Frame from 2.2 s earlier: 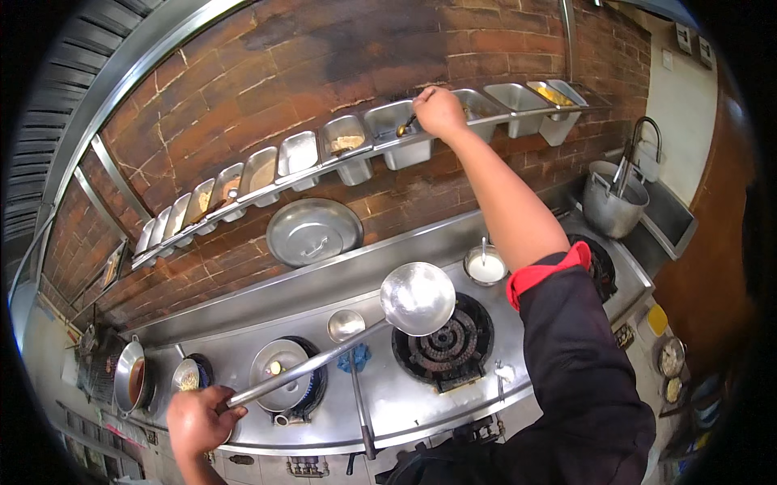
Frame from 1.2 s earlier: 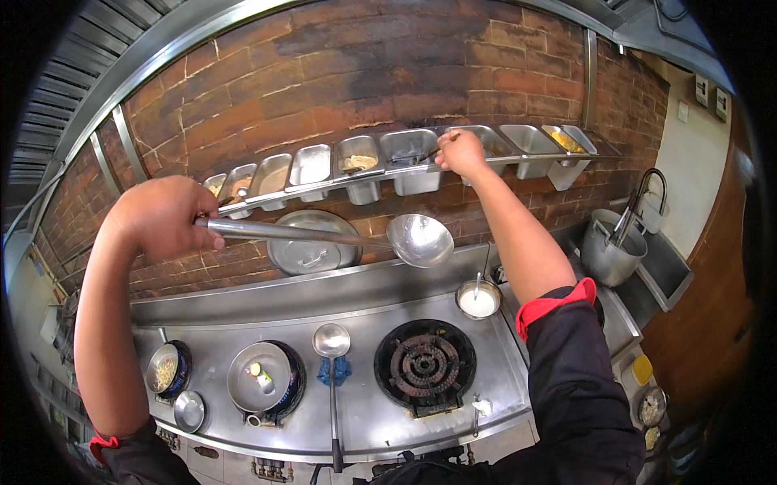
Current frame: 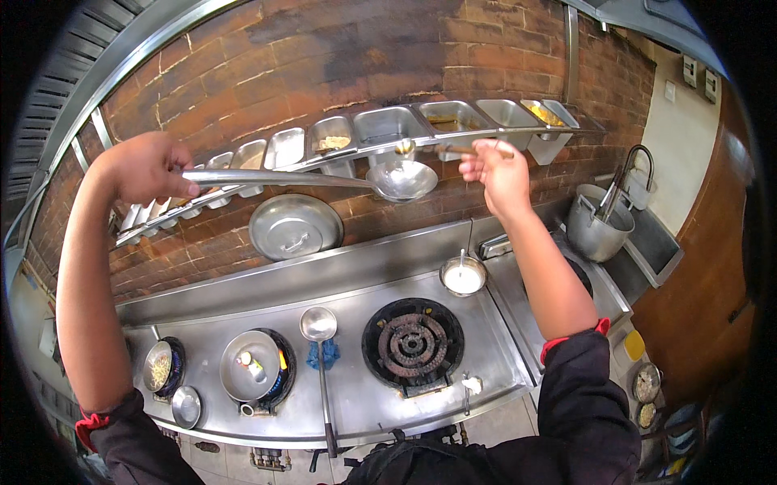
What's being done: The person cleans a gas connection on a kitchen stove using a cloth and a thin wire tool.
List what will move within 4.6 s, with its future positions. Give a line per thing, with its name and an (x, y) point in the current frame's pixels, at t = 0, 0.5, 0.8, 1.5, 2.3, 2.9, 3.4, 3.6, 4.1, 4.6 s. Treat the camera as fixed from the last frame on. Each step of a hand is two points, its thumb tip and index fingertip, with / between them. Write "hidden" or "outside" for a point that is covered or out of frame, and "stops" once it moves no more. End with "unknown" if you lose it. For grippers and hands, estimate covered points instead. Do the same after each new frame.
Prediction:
long steel ladle: (328, 181) (343, 181) (360, 178) (345, 189) (350, 182) (346, 185) (333, 181) (323, 183) (228, 246) (177, 270)
small wooden-handled spoon: (443, 148) (455, 170) (461, 114) (460, 126) (467, 123) (461, 185) (455, 183) (448, 136) (341, 145) (353, 119)
left hand: (194, 195)/(175, 191) (206, 197)/(197, 193) (221, 193)/(210, 189) (210, 207)/(202, 200) (214, 201)/(204, 192) (209, 201)/(197, 191) (198, 212)/(190, 200) (197, 218)/(185, 209) (128, 290)/(121, 274) (103, 300)/(98, 284)
right hand: (479, 142)/(471, 145) (480, 166)/(474, 166) (469, 106)/(469, 107) (473, 117)/(471, 121) (497, 112)/(492, 114) (481, 213)/(476, 204) (479, 205)/(474, 195) (475, 149)/(467, 144) (345, 154)/(345, 122) (364, 108)/(367, 112)

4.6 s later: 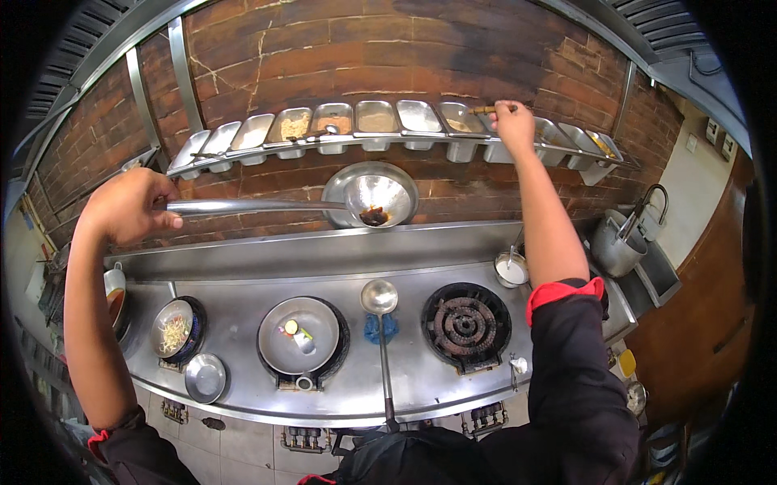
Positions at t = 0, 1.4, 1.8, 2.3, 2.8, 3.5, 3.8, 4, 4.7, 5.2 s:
long steel ladle: (306, 205) (309, 200) (306, 196) (302, 183) (277, 199) (285, 191) (287, 187) (291, 188) (227, 225) (176, 258)
small wooden-handled spoon: (483, 110) (424, 120) (438, 115) (404, 108) (392, 118) (405, 121) (400, 159) (398, 177) (320, 155) (299, 119)
left hand: (174, 227)/(167, 205) (173, 231)/(161, 212) (174, 224)/(164, 204) (174, 207)/(161, 194) (153, 234)/(139, 218) (156, 226)/(142, 210) (159, 222)/(145, 208) (159, 226)/(145, 212) (124, 271)/(112, 254) (101, 284)/(96, 268)
right hand: (498, 105)/(495, 109) (434, 109)/(435, 113) (461, 106)/(458, 109) (413, 101)/(410, 104) (403, 109)/(405, 113) (429, 111)/(424, 115) (419, 171)/(415, 161) (411, 185)/(408, 176) (323, 173)/(327, 165) (299, 109)/(313, 115)

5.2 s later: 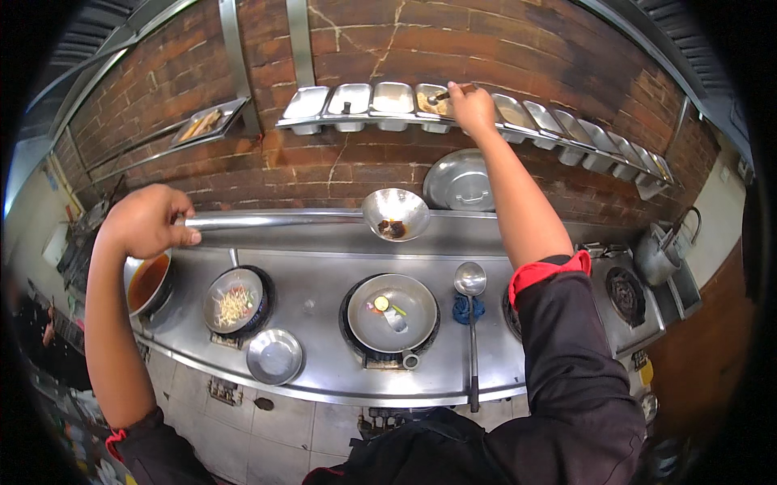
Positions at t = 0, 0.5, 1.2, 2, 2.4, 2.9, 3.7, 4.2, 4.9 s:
long steel ladle: (318, 217) (302, 222) (330, 208) (316, 180) (301, 202) (250, 219) (241, 204) (247, 203) (239, 187)
small wooden-handled spoon: (442, 96) (442, 96) (440, 96) (443, 148) (421, 104) (368, 95) (372, 90) (369, 94) (357, 122)
left hand: (193, 243)/(182, 221) (178, 245)/(166, 223) (201, 226)/(190, 207) (192, 202)/(178, 188) (185, 229)/(174, 211) (164, 230)/(160, 214) (155, 219)/(151, 207) (156, 219)/(150, 206) (148, 205)/(140, 194)
right hand: (448, 87)/(454, 95) (442, 95)/(443, 95) (451, 89)/(449, 90) (464, 167)/(459, 154) (415, 122)/(414, 86) (372, 90)/(376, 92) (384, 81)/(382, 85) (371, 88)/(374, 98) (361, 118)/(361, 118)

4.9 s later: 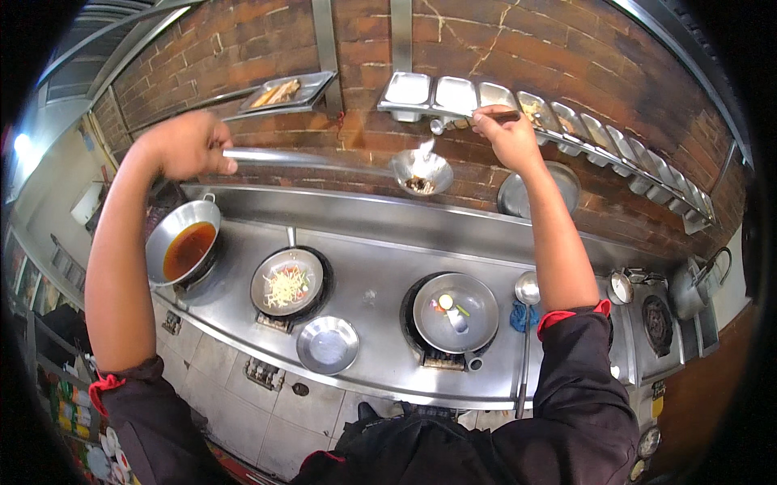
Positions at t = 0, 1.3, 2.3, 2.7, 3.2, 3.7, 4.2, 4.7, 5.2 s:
long steel ladle: (346, 166) (287, 318) (317, 311) (314, 316) (307, 300) (322, 306) (310, 318) (302, 318) (318, 313)
left hand: (229, 170)/(217, 157) (310, 367)/(312, 361) (282, 468)/(285, 471) (276, 451)/(282, 452) (285, 457)/(289, 458) (275, 455)/(278, 458) (266, 442)/(269, 444) (280, 410)/(284, 412) (310, 357)/(302, 358)
right hand: (478, 117)/(474, 116) (307, 369)/(312, 370) (344, 343)/(348, 335) (341, 341)/(340, 342) (352, 325)/(340, 311) (375, 339)/(365, 321) (367, 358)/(359, 337) (347, 358)/(344, 339) (368, 357)/(364, 336)

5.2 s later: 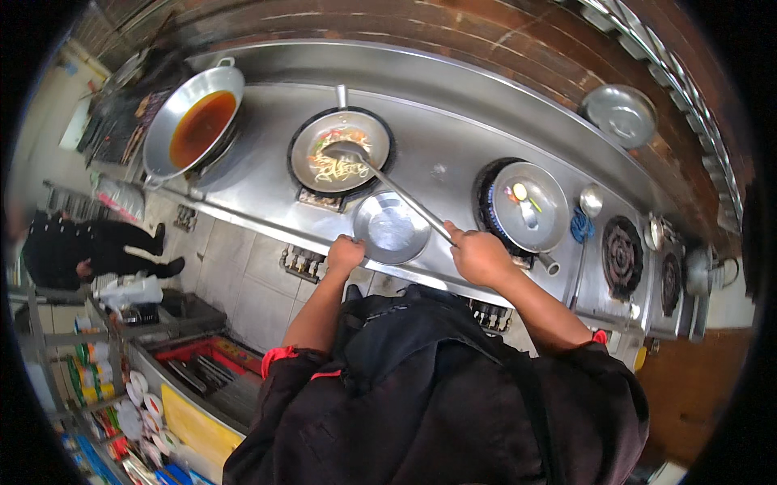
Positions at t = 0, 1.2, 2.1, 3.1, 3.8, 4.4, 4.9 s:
long steel ladle: (398, 192) (427, 214) (410, 209) hidden hidden hidden hidden
shallow steel bowl: (391, 226) (343, 119) (335, 146) (335, 146) hidden hidden hidden
left hand: (361, 240)/(349, 242) (339, 137)/(341, 133) (297, 311)/(293, 317) (202, 302)/(212, 308) (166, 257)/(171, 256) (145, 251)/(149, 256) (130, 256)/(136, 261)
right hand: (458, 250)/(451, 223) (414, 279)/(419, 266) (378, 241)/(380, 229) (177, 292)/(183, 286) (101, 239)/(106, 237) (100, 211)/(104, 213) (85, 249)/(87, 251)

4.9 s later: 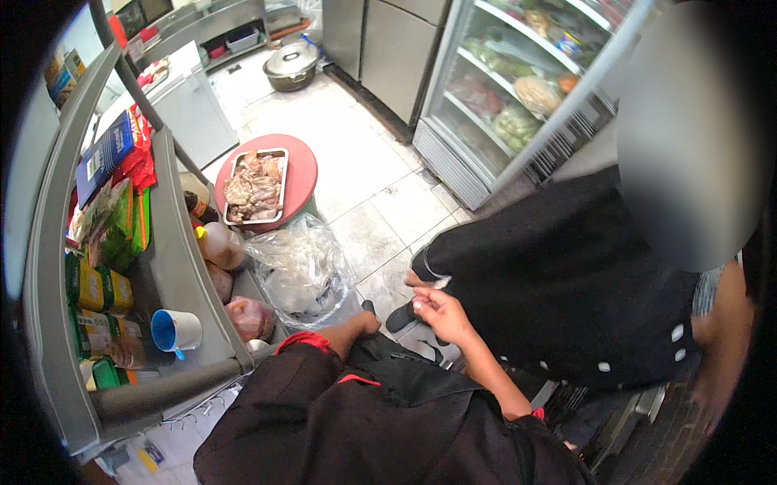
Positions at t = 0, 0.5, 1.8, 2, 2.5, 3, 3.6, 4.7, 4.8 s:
glass refrigerator door: (528, 79) (528, 79) (505, 24) (507, 32) (534, 53) (548, 283) (485, 288) (477, 271) (469, 275)
left hand: (381, 323)/(369, 326) (357, 267)/(351, 273) outside outside (426, 9)/(426, 8) (457, 12)/(459, 12) (451, 68)/(454, 71) outside outside
right hand: (415, 305)/(415, 292) (430, 253)/(438, 257) (405, 175)/(405, 186) (388, 156)/(389, 165) (405, 137)/(403, 150) (380, 190)/(399, 198) (386, 266)/(389, 264) (373, 239)/(376, 235) (369, 244)/(372, 241)

